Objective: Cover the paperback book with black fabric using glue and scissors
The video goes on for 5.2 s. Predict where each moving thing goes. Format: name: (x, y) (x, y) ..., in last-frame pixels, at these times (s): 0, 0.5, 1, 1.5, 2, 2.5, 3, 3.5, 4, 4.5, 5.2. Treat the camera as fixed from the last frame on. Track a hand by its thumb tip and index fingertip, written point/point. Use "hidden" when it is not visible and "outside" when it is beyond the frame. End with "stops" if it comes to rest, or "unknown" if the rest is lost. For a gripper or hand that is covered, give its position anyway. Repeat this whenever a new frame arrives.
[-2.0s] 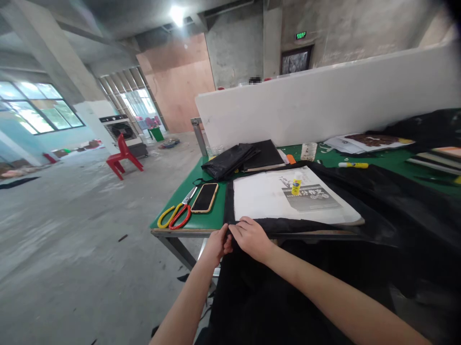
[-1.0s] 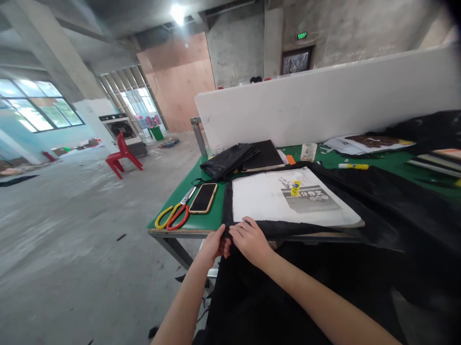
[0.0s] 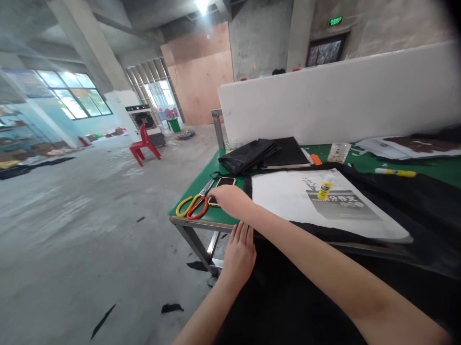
red and yellow handled scissors: (197, 200) (193, 201) (198, 188) (309, 191) (414, 228) (398, 255) (402, 210) (374, 208) (373, 213) (369, 218) hidden
large black fabric sheet: (421, 222) (371, 200) (408, 214) (440, 223) (456, 210) (452, 210) outside (453, 259) (458, 263) stops
left hand: (251, 244)/(254, 226) (251, 240)/(253, 224) (254, 243)/(258, 227) (247, 236)/(255, 225) (244, 234)/(257, 225) (244, 237)/(258, 227) (245, 236)/(257, 227) (247, 235)/(258, 226) stops
right hand: (218, 199)/(211, 198) (184, 207)/(192, 201) (193, 187)/(198, 197) (300, 208)/(296, 198) (403, 245)/(402, 229) (394, 282)/(400, 245) (425, 224)/(412, 197) (391, 218)/(385, 195) (401, 222)/(390, 198) (395, 226)/(390, 206) unknown

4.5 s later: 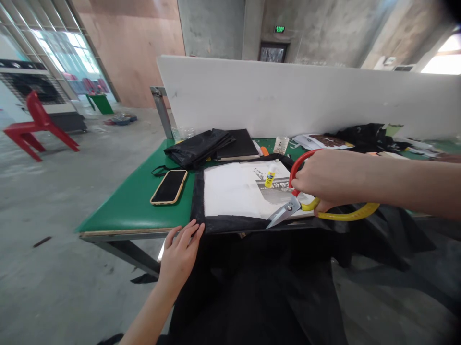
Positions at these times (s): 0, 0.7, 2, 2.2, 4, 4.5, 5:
red and yellow handled scissors: (300, 201) hidden (300, 214) (300, 213) (337, 255) (324, 252) (312, 249)
large black fabric sheet: (346, 229) (347, 229) (353, 246) (353, 246) (342, 201) stops

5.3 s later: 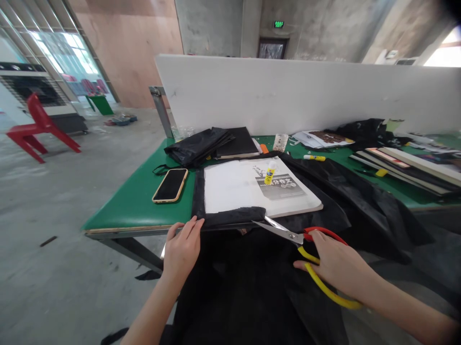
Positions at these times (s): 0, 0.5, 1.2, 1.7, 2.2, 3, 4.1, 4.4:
red and yellow handled scissors: (303, 241) (300, 238) (293, 238) (291, 238) (293, 236) (296, 233) (284, 226) (285, 226)
right hand: (298, 260)/(309, 238) (297, 249)/(308, 233) (290, 246)/(303, 230) (288, 247)/(300, 232) (286, 249)/(299, 230) (291, 244)/(308, 237) (278, 237)/(294, 232) (279, 235)/(296, 234)

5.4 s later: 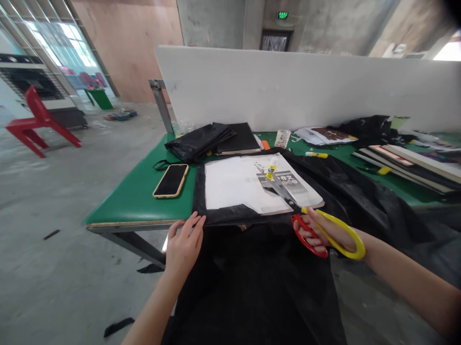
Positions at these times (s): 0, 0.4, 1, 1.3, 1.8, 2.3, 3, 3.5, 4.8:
red and yellow handled scissors: (303, 214) (310, 228) (307, 238) (301, 237) (296, 236) (295, 239) (292, 238) (293, 238) (324, 228)
right hand: (304, 211)/(300, 230) (306, 245)/(313, 231) (300, 256)/(314, 233) (296, 249)/(309, 234) (292, 248)/(304, 232) (290, 251)/(302, 236) (286, 251)/(301, 237) (286, 251)/(306, 239) (313, 242)/(320, 228)

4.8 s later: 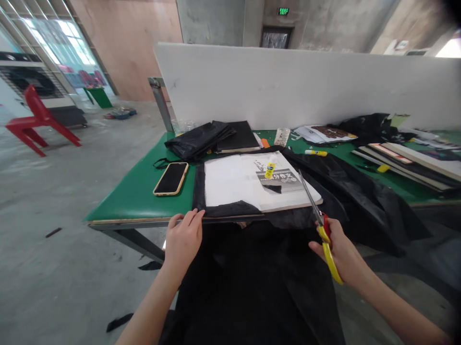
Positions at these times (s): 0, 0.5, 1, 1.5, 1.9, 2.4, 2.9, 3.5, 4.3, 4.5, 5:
red and yellow handled scissors: (321, 224) (304, 231) (294, 234) (289, 233) (287, 229) (284, 230) (287, 233) (309, 239) (294, 235) stops
right hand: (310, 238)/(317, 225) (298, 249)/(308, 229) (288, 245)/(302, 229) (283, 243)/(297, 229) (283, 236)/(296, 223) (280, 234)/(292, 222) (281, 239)/(294, 227) (310, 253)/(317, 235) (291, 245)/(303, 229) stops

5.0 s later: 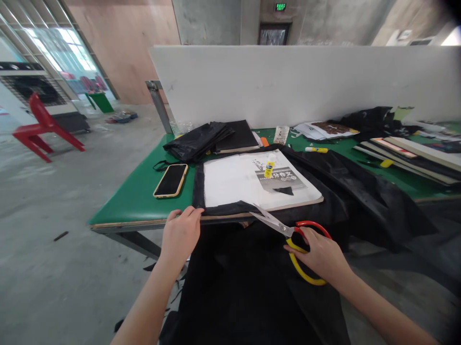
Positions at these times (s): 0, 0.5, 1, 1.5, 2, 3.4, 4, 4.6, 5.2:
red and yellow handled scissors: (292, 234) (310, 231) (299, 232) (287, 233) (284, 229) (286, 232) (280, 229) (278, 225) (278, 223)
left hand: (199, 215)/(204, 210) (199, 217)/(205, 210) (199, 227)/(206, 215) stops
right hand: (290, 244)/(300, 229) (305, 244)/(310, 230) (296, 247)/(303, 228) (284, 247)/(291, 227) (282, 242)/(291, 223) (284, 247)/(292, 227) (279, 240)/(288, 226) (275, 237)/(286, 227) (276, 236)/(292, 231)

